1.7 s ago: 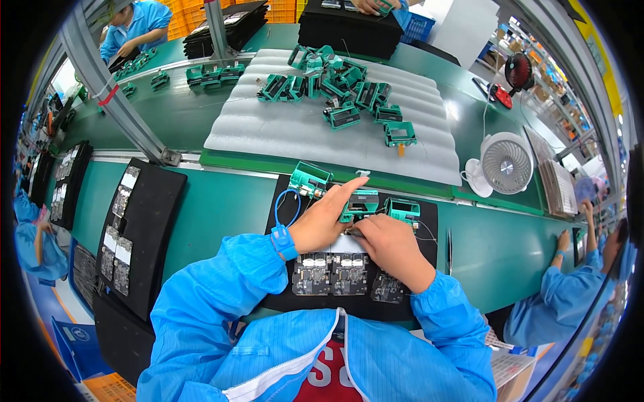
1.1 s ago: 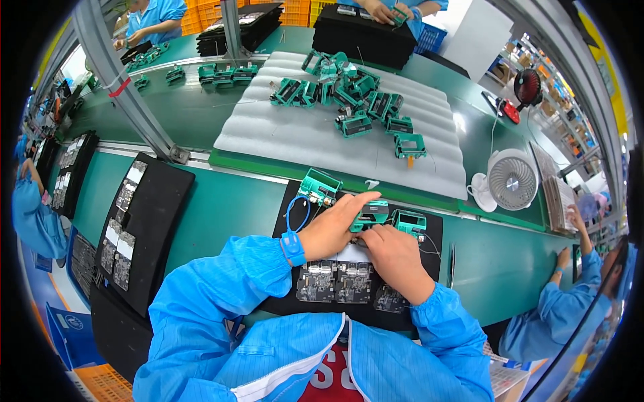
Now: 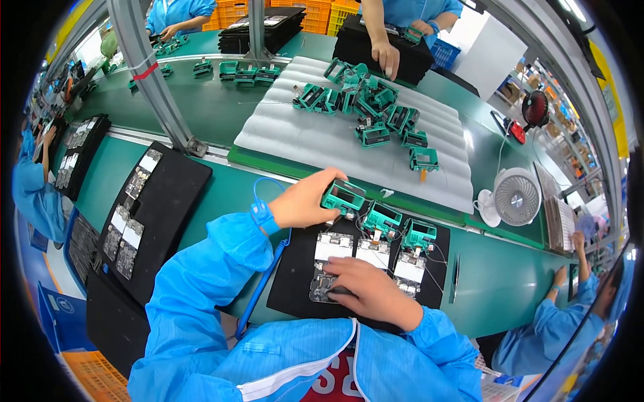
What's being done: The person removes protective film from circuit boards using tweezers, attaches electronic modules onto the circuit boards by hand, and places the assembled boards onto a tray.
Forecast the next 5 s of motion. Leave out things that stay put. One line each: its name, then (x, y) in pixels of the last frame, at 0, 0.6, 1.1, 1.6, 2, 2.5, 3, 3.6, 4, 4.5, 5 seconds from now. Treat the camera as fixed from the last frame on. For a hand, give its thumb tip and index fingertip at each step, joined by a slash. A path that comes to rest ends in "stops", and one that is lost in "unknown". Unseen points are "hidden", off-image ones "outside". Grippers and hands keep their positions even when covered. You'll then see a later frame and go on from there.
green plastic module: (343, 199) (345, 211) (345, 215) (348, 215) (349, 217) (341, 212) (329, 205) (329, 205) (406, 211) (501, 253) hidden
green plastic module: (382, 220) (382, 220) (382, 220) (382, 220) (382, 220) (382, 220) (382, 220) (382, 220) (461, 221) (517, 265) hidden
green plastic module: (419, 236) (419, 236) (419, 236) (419, 236) (419, 236) (419, 236) (419, 236) (419, 236) (493, 233) (530, 277) hidden
black foam tray: (360, 267) (360, 267) (360, 267) (360, 267) (360, 267) (360, 267) (360, 267) (368, 267) (441, 269) (503, 292) (525, 284)
small black flat tool: (342, 291) (340, 295) (340, 294) (359, 244) (335, 246) (364, 264) (452, 295) (454, 300) stops
left hand: (338, 213)/(345, 178) (339, 230)/(342, 192) (338, 234)/(345, 196) (335, 231)/(350, 196) (333, 231)/(352, 199) (331, 234)/(340, 190) (319, 222)/(312, 185) (295, 209)/(290, 172) (370, 228)/(367, 180) (350, 255)/(368, 224) (159, 247)/(150, 212)
right hand: (333, 299)/(335, 286) (336, 301)/(342, 290) (334, 299)/(343, 289) (355, 251)/(356, 238) (345, 249)/(345, 243) (362, 268)/(365, 253) (441, 301)/(449, 290) (395, 325)/(396, 310) (453, 319)/(448, 298) (521, 325)/(518, 312) (510, 252)/(515, 240)

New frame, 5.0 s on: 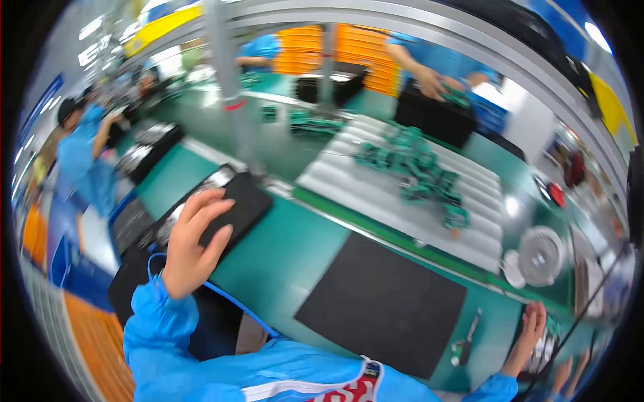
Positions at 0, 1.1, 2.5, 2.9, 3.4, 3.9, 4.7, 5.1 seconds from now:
black foam tray: (538, 344) hidden (567, 348) stops
black foam tray: (206, 221) (205, 223) (371, 288) stops
circuit board with white label: hidden (170, 223) (360, 251) (366, 255) (339, 265) (343, 290) stops
circuit board with white label: hidden (183, 241) (342, 278) (347, 282) (360, 292) (376, 297) stops
circuit board with white label: hidden (205, 185) (423, 275) (421, 277) (403, 315) stops
metal tweezers: (473, 328) (473, 328) (473, 328) (473, 328) (473, 328) (474, 322) (414, 308) (412, 307)
left hand: (223, 235)/(225, 208) (176, 268)/(162, 248) (303, 273)/(315, 243) (352, 279)/(372, 256) (338, 299)/(342, 270) (370, 347)/(391, 323) (386, 351)/(404, 327) (387, 353)/(404, 329)
right hand: (531, 313)/(538, 301) (261, 199)/(256, 189) (418, 342)/(435, 324) (399, 298)/(412, 277) (379, 351)/(384, 340) (473, 322)/(481, 320) (414, 313)/(419, 311) (410, 313)/(415, 308)

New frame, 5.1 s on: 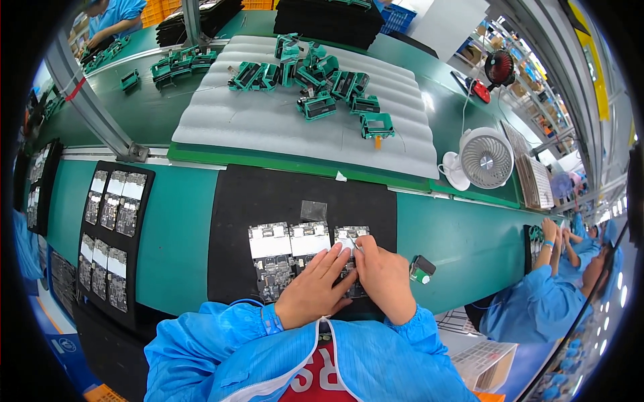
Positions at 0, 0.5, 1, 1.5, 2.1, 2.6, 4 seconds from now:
metal tweezers: (356, 245) (357, 244) (314, 240) (312, 237) (276, 246) hidden hidden
left hand: (349, 302)/(357, 271) (350, 301)/(358, 270) (323, 301)/(326, 267) (322, 301)/(327, 267) (284, 301)/(289, 275) (288, 302)/(290, 274) (250, 194)/(253, 181)
right hand: (357, 253)/(361, 246) (360, 252)/(364, 247) (318, 246)/(322, 242) (320, 248)/(322, 241) (276, 248)/(281, 242) (283, 252)/(278, 238) (312, 126)/(324, 115)

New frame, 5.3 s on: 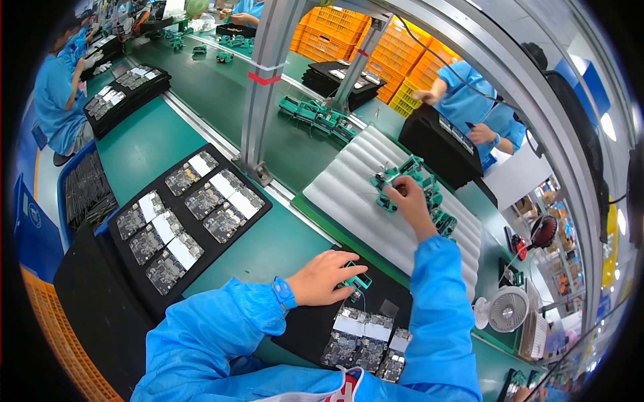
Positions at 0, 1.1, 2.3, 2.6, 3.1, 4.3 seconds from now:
small black flat tool: hidden hidden (439, 372) (448, 375) (436, 339) (418, 365)
green plastic module: (388, 195) (381, 284) stops
green plastic module: (383, 178) (385, 196) (424, 310) (420, 308) (431, 307) (418, 319)
left hand: (351, 290)/(365, 267) (347, 278)/(355, 257) (417, 309)/(427, 286) (408, 315)/(424, 291) (419, 317)/(432, 292) (402, 327)/(427, 306)
right hand: (385, 194)/(393, 184) (387, 211)/(391, 201) (426, 371)/(440, 361) (426, 374)/(432, 370) (412, 337)/(417, 328) (390, 364)/(399, 355)

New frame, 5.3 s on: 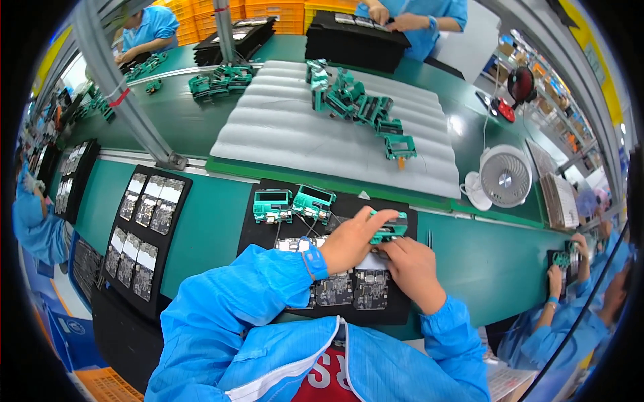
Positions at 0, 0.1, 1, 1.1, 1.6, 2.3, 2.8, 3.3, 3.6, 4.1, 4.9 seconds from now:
small black flat tool: (382, 253) (396, 259) (346, 286) (338, 274) (337, 290) (336, 289) (353, 253) (337, 245) (353, 247) (306, 302) (313, 285)
green plastic module: (273, 206) (273, 206) (273, 206) (273, 206) (273, 206) (273, 206) (273, 206) (273, 206) (273, 206) (276, 203) (290, 212)
green plastic module: (313, 203) (313, 203) (343, 201) (347, 199) (335, 212) (336, 215) (341, 220) (343, 217) (346, 214) (332, 210) (332, 210)
left hand: (375, 244)/(395, 210) (385, 246)/(399, 209) (336, 220)/(346, 184) (344, 219)/(348, 180) (333, 231)/(333, 194) (336, 237)/(336, 198) (333, 236)/(343, 203) (328, 235)/(344, 202) (343, 234)/(343, 188) (272, 214)/(267, 176) (294, 232)/(287, 194)
right hand: (388, 258)/(385, 250) (395, 265)/(392, 255) (339, 289)/(339, 278) (333, 282)/(338, 271) (332, 297)/(335, 286) (332, 296)/(334, 284) (347, 262)/(347, 251) (346, 247)/(344, 242) (356, 255)/(353, 245) (310, 309)/(304, 298) (314, 292)/(312, 280)

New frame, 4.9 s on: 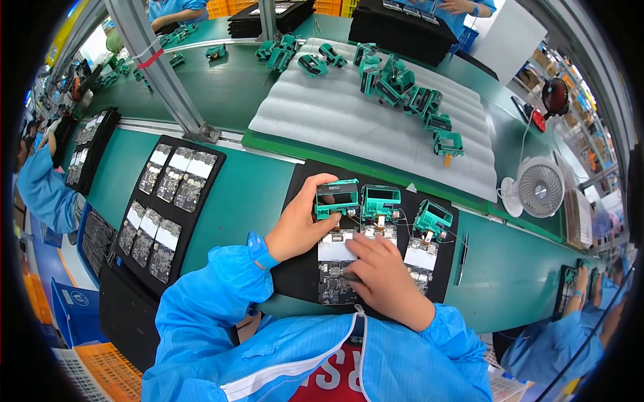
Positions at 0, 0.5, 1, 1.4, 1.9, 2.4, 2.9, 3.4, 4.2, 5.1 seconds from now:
small black flat tool: (352, 277) (349, 286) (358, 267) (342, 242) (346, 240) (350, 241) (353, 242) (357, 244) (340, 244) (457, 276)
green plastic module: (337, 199) (342, 210) (346, 215) (349, 214) (345, 213) (348, 222) (346, 216) (347, 215) (350, 218) (336, 201)
left hand: (337, 220)/(334, 179) (338, 230)/(339, 191) (338, 231)/(347, 194) (336, 229)/(350, 193) (329, 227)/(346, 193) (331, 234)/(348, 199) (337, 235)/(343, 195) (334, 232)/(346, 188) (330, 233)/(351, 190) (330, 217)/(319, 174)
right hand: (352, 284)/(352, 272) (348, 293)/(347, 281) (352, 277)/(353, 263) (349, 247)/(350, 241) (353, 245)/(349, 236) (347, 292)/(337, 274) (345, 293)/(336, 274) (352, 250)/(354, 241) (351, 247)/(349, 241) (442, 290)/(454, 276)

